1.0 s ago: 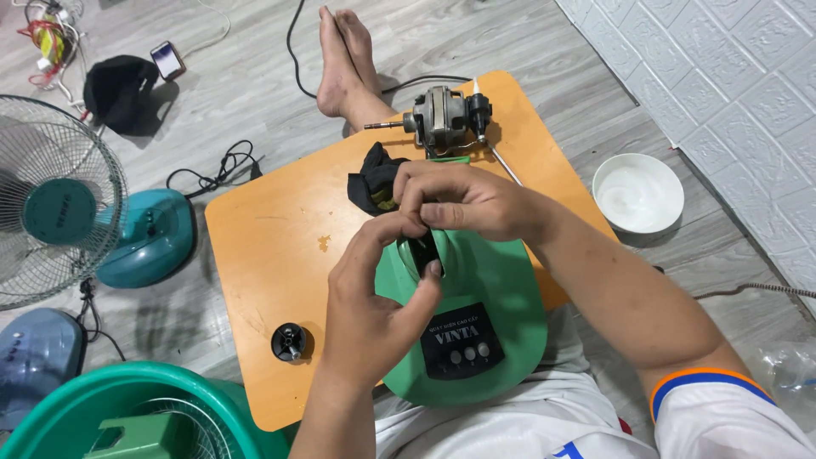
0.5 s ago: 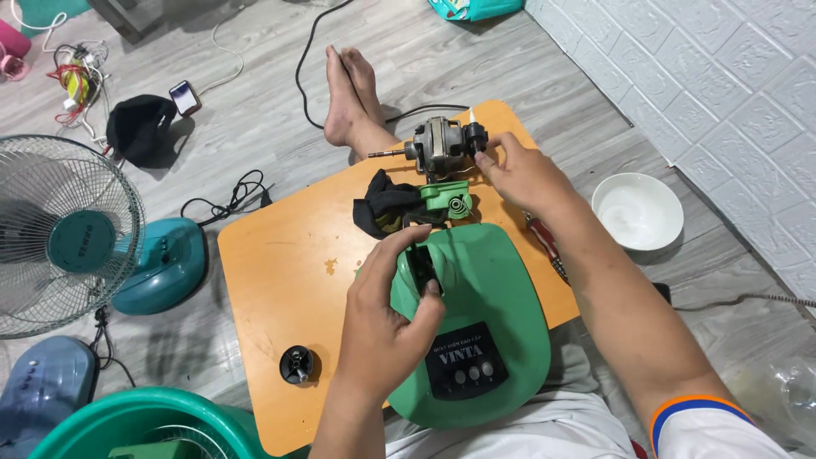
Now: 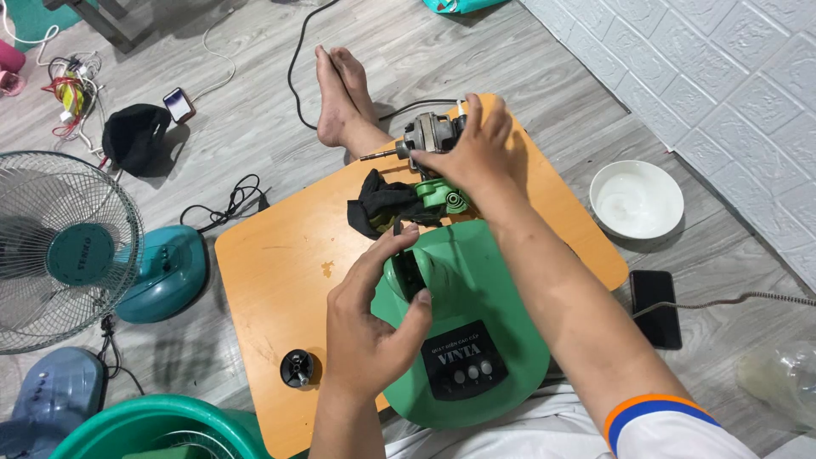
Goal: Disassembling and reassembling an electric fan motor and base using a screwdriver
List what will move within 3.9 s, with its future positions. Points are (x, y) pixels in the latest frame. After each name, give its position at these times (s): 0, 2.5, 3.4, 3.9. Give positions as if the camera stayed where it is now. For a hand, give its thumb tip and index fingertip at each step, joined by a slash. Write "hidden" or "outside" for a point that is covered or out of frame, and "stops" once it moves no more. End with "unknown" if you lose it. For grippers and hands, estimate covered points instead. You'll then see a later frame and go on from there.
grey metal fan motor with shaft and green neck joint: (433, 143) hidden outside outside
left hand: (420, 302)/(412, 238) (432, 301)/(429, 296) (447, 313)/(438, 303) (440, 294)/(424, 289)

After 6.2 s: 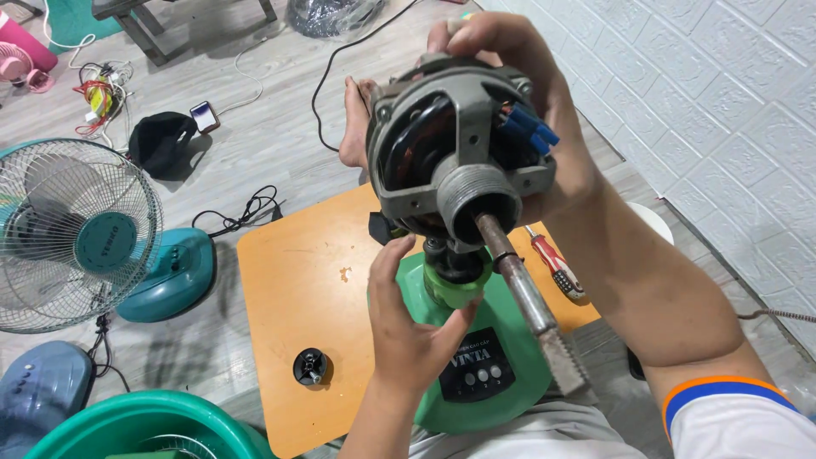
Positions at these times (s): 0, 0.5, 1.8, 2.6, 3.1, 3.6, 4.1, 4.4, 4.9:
grey metal fan motor with shaft and green neck joint: (459, 147) (443, 171) (453, 200) (442, 208) (444, 224) (437, 210) (441, 206) (440, 220) (448, 232)
green VINTA fan base: (469, 337) (469, 337) (480, 341) (480, 342) (478, 336) (475, 346) (461, 353) (462, 346) (473, 347)
left hand: (469, 299)/(406, 242) (474, 300)/(427, 249) (449, 306)/(431, 273) (456, 304)/(433, 264) (443, 300)/(420, 296) (449, 304)/(446, 283) (414, 315)/(419, 314) (412, 326)/(421, 307) (441, 321)/(447, 299)
right hand: (499, 227)/(463, 48) (475, 243)/(447, 90) (483, 263)/(460, 138) (484, 260)/(442, 148) (479, 283)/(450, 168) (449, 272)/(439, 150) (436, 274)/(442, 154) (449, 283)/(437, 174) (456, 299)/(450, 193)

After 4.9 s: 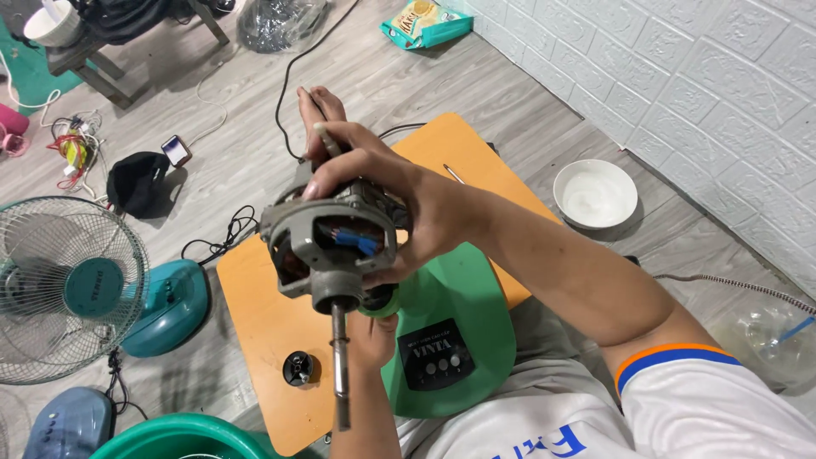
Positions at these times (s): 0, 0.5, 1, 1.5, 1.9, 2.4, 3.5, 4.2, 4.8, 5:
grey metal fan motor with shaft and green neck joint: (334, 232) (346, 220) (361, 185) (399, 210) (387, 198) (371, 213) (362, 223) (362, 197) (402, 205) (401, 203)
green VINTA fan base: (440, 329) (431, 328) (401, 328) (392, 323) (401, 322) (410, 330) (429, 332) (413, 333) stops
left hand: (388, 311)/(399, 289) (403, 311)/(407, 302) (414, 279)/(385, 248) (400, 275)/(382, 245) (396, 269)/(384, 228) (397, 283)/(407, 267) (426, 297)/(395, 253) (425, 294)/(396, 253) (428, 288)/(396, 249) (432, 288)/(398, 244)
right hand: (365, 291)/(317, 197) (352, 299)/(360, 162) (353, 272)/(349, 228) (383, 276)/(370, 233) (403, 273)/(379, 221) (405, 292)/(369, 192) (394, 333)/(357, 222) (399, 302)/(364, 227) (438, 297)/(412, 220) (431, 294)/(410, 219)

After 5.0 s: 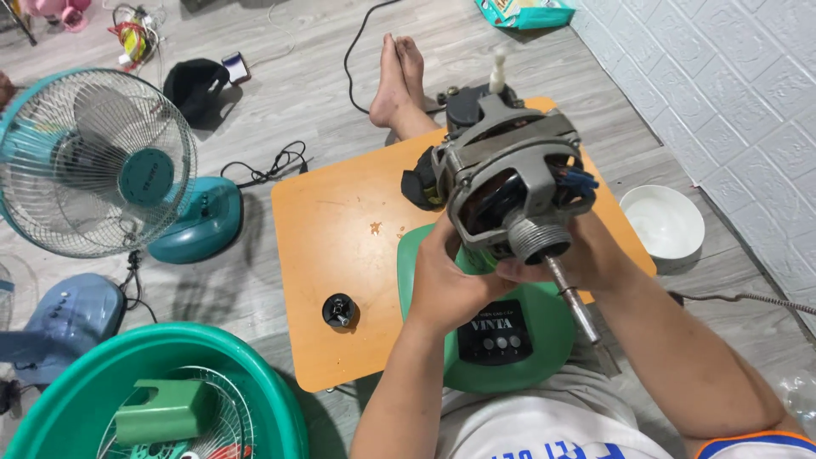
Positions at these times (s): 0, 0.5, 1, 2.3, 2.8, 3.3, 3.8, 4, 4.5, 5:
grey metal fan motor with shaft and green neck joint: (513, 176) (535, 186) (471, 192) (409, 205) (465, 168) (456, 141) (458, 143) (472, 141) (479, 136) (486, 142)
green VINTA fan base: (490, 309) (499, 318) (524, 314) (578, 312) (610, 299) (561, 298) (564, 265) (571, 264) (566, 263) (570, 257)
left hand: (531, 270)/(502, 217) (551, 277)/(508, 215) (546, 264)/(529, 244) (511, 318)/(499, 244) (487, 290)/(479, 262) (499, 281)/(505, 209) (493, 257)/(518, 190) (511, 240)/(532, 180) (499, 218)/(521, 185) (510, 218)/(533, 187)
right hand: (511, 277)/(511, 195) (510, 303)/(495, 202) (505, 303)/(526, 182) (529, 303)/(534, 236) (570, 308)/(582, 244) (507, 288)/(533, 225) (504, 260)/(533, 209) (493, 264)/(524, 214) (496, 263)/(523, 212) (500, 259)/(526, 209)

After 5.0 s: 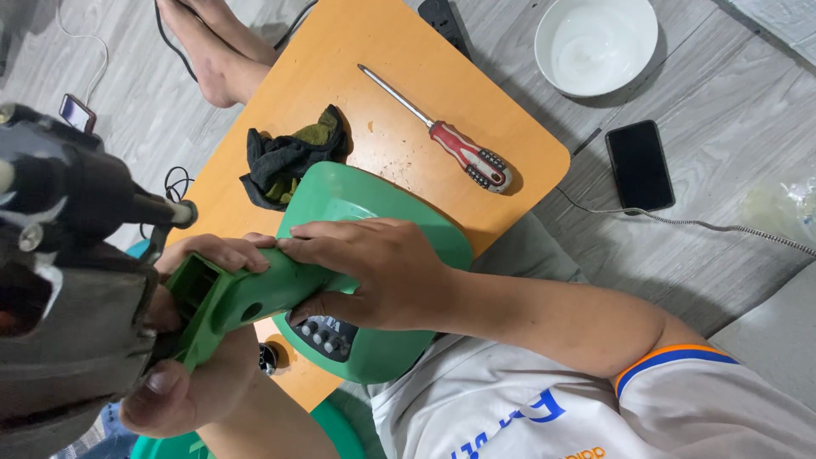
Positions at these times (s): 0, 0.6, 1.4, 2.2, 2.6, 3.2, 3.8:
grey metal fan motor with shaft and green neck joint: (70, 300) (72, 298) (5, 331) (131, 234) (132, 236) (235, 146) (219, 187)
green VINTA fan base: (370, 275) (361, 273) (308, 302) (233, 383) (207, 406) (283, 328) (252, 340)
left hand: (174, 377)/(190, 302) (159, 371)/(184, 269) (159, 386)/(156, 279) (166, 379)/(174, 290) (97, 438)/(116, 285) (285, 374)/(256, 370) (215, 417)/(208, 409)
right hand: (302, 317)/(286, 246) (295, 317)/(281, 245) (382, 245)/(383, 192) (229, 355)/(153, 252) (226, 336)/(172, 265) (271, 279)/(238, 243) (263, 320)/(224, 240)

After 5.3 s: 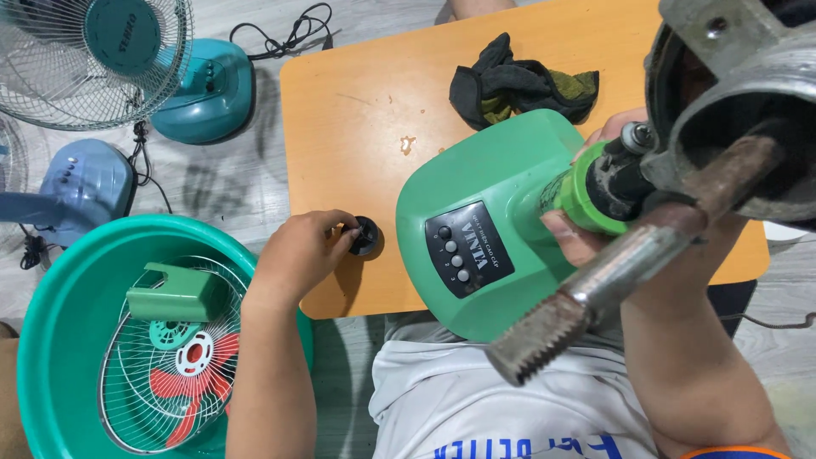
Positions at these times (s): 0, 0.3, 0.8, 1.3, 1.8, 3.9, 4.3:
grey metal fan motor with shaft and green neck joint: (746, 108) (737, 109) (729, 104) (737, 105) (744, 108) (158, 7) (161, 6)
green VINTA fan base: (500, 229) (496, 229) (494, 228) (501, 228) (502, 229) (397, 283) (408, 258)
round black plastic knob: (362, 236) (362, 236) (362, 236) (374, 276) (411, 330) hidden (295, 287)
left hand: (346, 239)/(350, 228) (349, 237)/(351, 232) (373, 273)/(356, 220) (378, 293)/(357, 254) (410, 340)/(388, 304) unknown
right hand: (555, 226)/(696, 139) (554, 228)/(663, 135) (655, 199)/(658, 126) (583, 213)/(693, 112) (577, 216)/(712, 112) (236, 239)/(236, 101) (238, 196)/(232, 73)

